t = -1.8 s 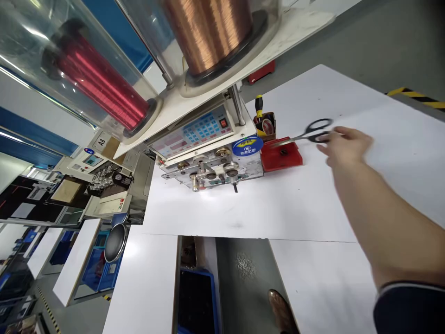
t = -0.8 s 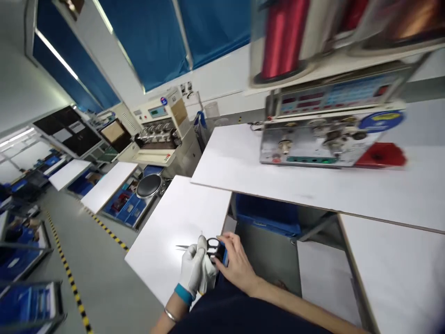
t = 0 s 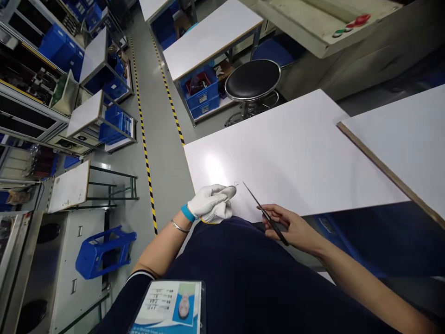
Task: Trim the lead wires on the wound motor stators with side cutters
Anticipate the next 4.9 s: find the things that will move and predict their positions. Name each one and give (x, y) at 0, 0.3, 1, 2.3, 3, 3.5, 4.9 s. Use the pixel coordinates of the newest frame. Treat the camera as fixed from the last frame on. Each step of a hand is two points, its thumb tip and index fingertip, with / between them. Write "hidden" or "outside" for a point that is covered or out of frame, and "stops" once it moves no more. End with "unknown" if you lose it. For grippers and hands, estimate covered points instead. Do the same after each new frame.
black-handled scissors: (264, 212) (261, 210) (260, 210) (274, 214) (270, 216) (266, 214) (273, 203)
loose white work glove with yellow cuff: (218, 212) (230, 214) (239, 214) (246, 216) (242, 219) stops
small wound coil with thin leads: (234, 188) (246, 193) (251, 193) (261, 199) (260, 205) (257, 204) (243, 179)
left hand: (231, 196)/(230, 194) (243, 196)/(244, 197) (253, 194)/(245, 201) (266, 201)/(258, 205) (265, 207)/(256, 209) (264, 211)/(256, 212) (262, 207)/(257, 207)
right hand: (260, 230)/(256, 210) (263, 236)/(253, 210) (261, 227)/(250, 216) (273, 227)/(262, 226) (271, 229)/(262, 229) (264, 226)/(254, 225) (268, 214)/(269, 211)

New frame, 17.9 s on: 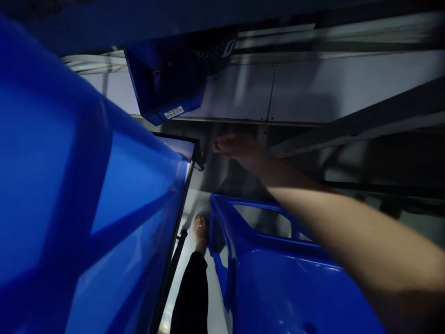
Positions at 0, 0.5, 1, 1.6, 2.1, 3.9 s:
right hand: (214, 137)/(217, 138) outside unknown

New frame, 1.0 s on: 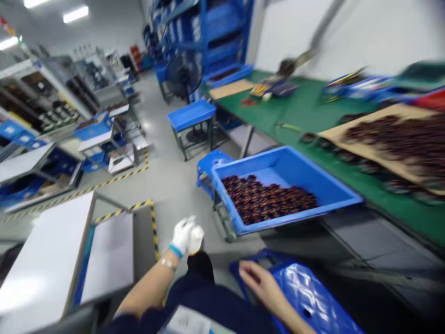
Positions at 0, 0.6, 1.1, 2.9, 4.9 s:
loose white work glove with yellow cuff: hidden (151, 174) (167, 137) (285, 80) (296, 69)
right hand: (236, 271)/(238, 273) (150, 171)/(154, 173) (167, 136)/(170, 138) (281, 71)/(284, 74) (280, 77)/(285, 76)

